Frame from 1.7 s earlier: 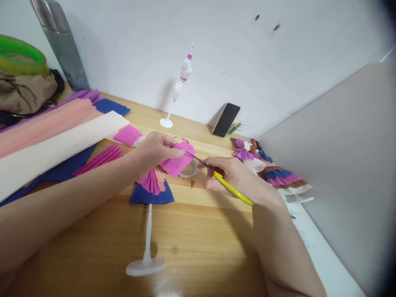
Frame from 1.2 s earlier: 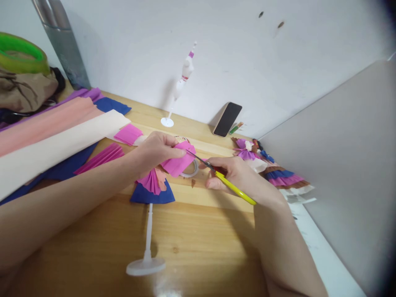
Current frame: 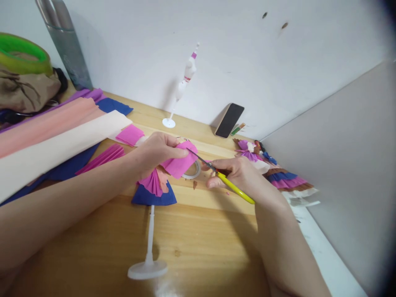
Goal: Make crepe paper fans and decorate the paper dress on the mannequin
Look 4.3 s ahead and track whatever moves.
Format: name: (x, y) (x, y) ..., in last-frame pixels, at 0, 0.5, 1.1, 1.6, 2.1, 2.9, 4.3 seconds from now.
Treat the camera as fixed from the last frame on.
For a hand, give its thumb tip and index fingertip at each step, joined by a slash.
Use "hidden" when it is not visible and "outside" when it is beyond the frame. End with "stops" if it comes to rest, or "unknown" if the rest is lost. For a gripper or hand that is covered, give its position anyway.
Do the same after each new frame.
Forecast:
red and yellow handled scissors: (219, 173) (220, 172) (219, 174) (217, 174) (215, 173) (217, 174) (201, 190)
pink crepe paper rectangle: (181, 161) (181, 159) (182, 158) (183, 165) (181, 165) (179, 166) (140, 114)
left hand: (187, 155)/(186, 159) (185, 154)/(180, 156) (188, 157)/(182, 158) (189, 160)/(184, 164) (190, 160)/(189, 163) (185, 161)/(187, 165) (144, 114)/(146, 112)
right hand: (200, 182)/(217, 183) (201, 181)/(213, 182) (206, 188)/(217, 184) (205, 184)/(208, 183) (201, 183)/(203, 183) (197, 179)/(208, 186) (202, 203)/(197, 187)

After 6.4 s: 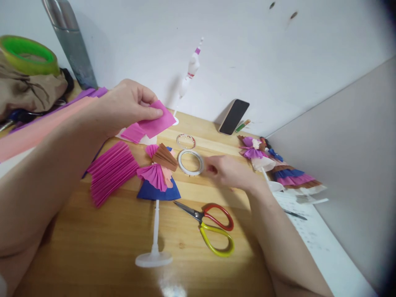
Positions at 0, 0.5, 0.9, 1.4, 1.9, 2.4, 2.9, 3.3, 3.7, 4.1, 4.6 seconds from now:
pink crepe paper rectangle: hidden hidden (159, 122) (155, 118) (148, 115) (155, 122) (163, 142) (188, 129) (189, 129) (185, 133) (185, 130)
pink crepe paper rectangle: (133, 134) (133, 134) (133, 134) (133, 134) (133, 134) (133, 134) (133, 134) (133, 134) (138, 137) (139, 136) (142, 117)
small pink paper scrap: hidden (211, 161) (216, 158) (223, 152) (225, 147) hidden hidden hidden hidden hidden hidden
right hand: (213, 171)/(211, 176) (214, 159)/(214, 163) (217, 152)/(217, 156) (221, 146)/(218, 147) (226, 143)/(228, 154) (231, 155)/(231, 159) (169, 137)/(171, 122) (195, 128)/(196, 128) (197, 128)/(197, 129) (193, 130)/(193, 131) (192, 129)/(193, 132)

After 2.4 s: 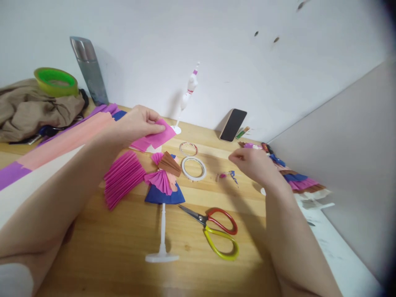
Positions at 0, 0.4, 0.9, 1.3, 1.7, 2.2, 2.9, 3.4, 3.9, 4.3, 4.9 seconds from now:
pink crepe paper rectangle: (161, 134) (168, 150) (190, 139) (191, 139) (187, 142) (187, 140) (192, 138) (186, 139) (183, 141) stops
pink crepe paper rectangle: (140, 144) (140, 144) (140, 144) (146, 146) (146, 146) (150, 129) (176, 134) (179, 128) (181, 130) (185, 130) (181, 134)
left hand: (164, 135)/(166, 134) (175, 145)/(175, 148) (139, 136)/(139, 137) (144, 141)/(142, 137) (145, 141)/(143, 138) (144, 127)/(145, 125) (172, 131)/(174, 128) (174, 131)/(180, 128) (177, 129)/(182, 130) (182, 122)/(190, 129) (185, 139)/(185, 128)
right hand: (232, 161)/(232, 165) (173, 146)/(175, 133) (196, 138)/(197, 138) (197, 138)/(198, 139) (195, 140)/(194, 141) (193, 139)/(194, 142) (198, 134)/(199, 137) (192, 136)/(197, 142) (189, 138)/(194, 144) stops

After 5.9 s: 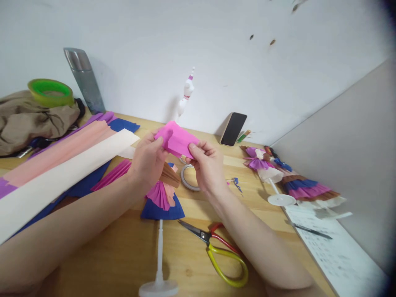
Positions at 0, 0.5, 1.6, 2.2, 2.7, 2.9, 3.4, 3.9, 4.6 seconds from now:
pink crepe paper rectangle: (173, 137) (174, 139) (178, 143) (178, 142) (183, 141) (183, 140) (183, 141) (184, 143) (183, 147)
left hand: (170, 136)/(173, 129) (170, 138)/(174, 131) (179, 144)/(177, 135) (181, 143)/(176, 136) (187, 149)/(183, 145) (186, 150)/(182, 148) (184, 145)/(180, 147) (184, 146)/(182, 148) (185, 148)/(182, 151)
right hand: (187, 145)/(193, 149) (183, 148)/(189, 150) (184, 148)/(191, 151) (185, 146)/(197, 130) (183, 151)/(186, 147) (183, 150)/(187, 147) (187, 147)/(188, 142) (190, 143)/(189, 141) (189, 143)/(188, 144)

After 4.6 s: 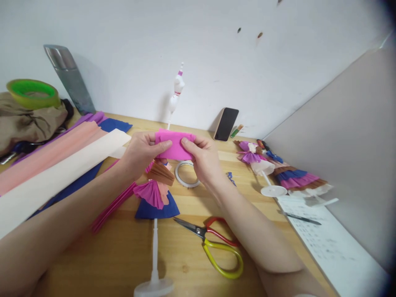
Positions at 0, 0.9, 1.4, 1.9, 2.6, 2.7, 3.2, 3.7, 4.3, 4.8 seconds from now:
pink crepe paper rectangle: (174, 145) (166, 134) (180, 131) (174, 136) (175, 136) (175, 136) (175, 128) stops
pink crepe paper rectangle: (173, 144) (164, 133) (179, 130) (173, 135) (175, 136) (175, 136) (174, 127) stops
left hand: (176, 145)/(173, 149) (166, 134)/(163, 141) (162, 123)/(161, 118) (173, 142)/(172, 142) (171, 138)/(172, 136) (171, 137)/(171, 137) (171, 138)/(172, 137) (171, 138)/(169, 138) (172, 141)/(167, 140) (170, 141)/(166, 139)
right hand: (179, 140)/(179, 141) (173, 151)/(172, 133) (187, 135)/(189, 136) (180, 141)/(181, 139) (184, 141)/(187, 142) (183, 141)/(187, 141) (184, 138)/(189, 140) (183, 139)/(189, 142) (182, 140)/(189, 142) (181, 141)/(184, 137)

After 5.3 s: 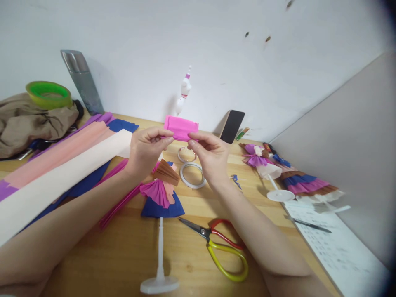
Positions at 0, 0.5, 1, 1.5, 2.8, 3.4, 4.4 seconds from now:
pink crepe paper rectangle: (181, 129) (181, 131) (181, 133) (182, 132) (182, 134) (182, 136) (181, 138)
pink crepe paper rectangle: (181, 128) (180, 130) (180, 132) (182, 131) (181, 134) (181, 136) (180, 138)

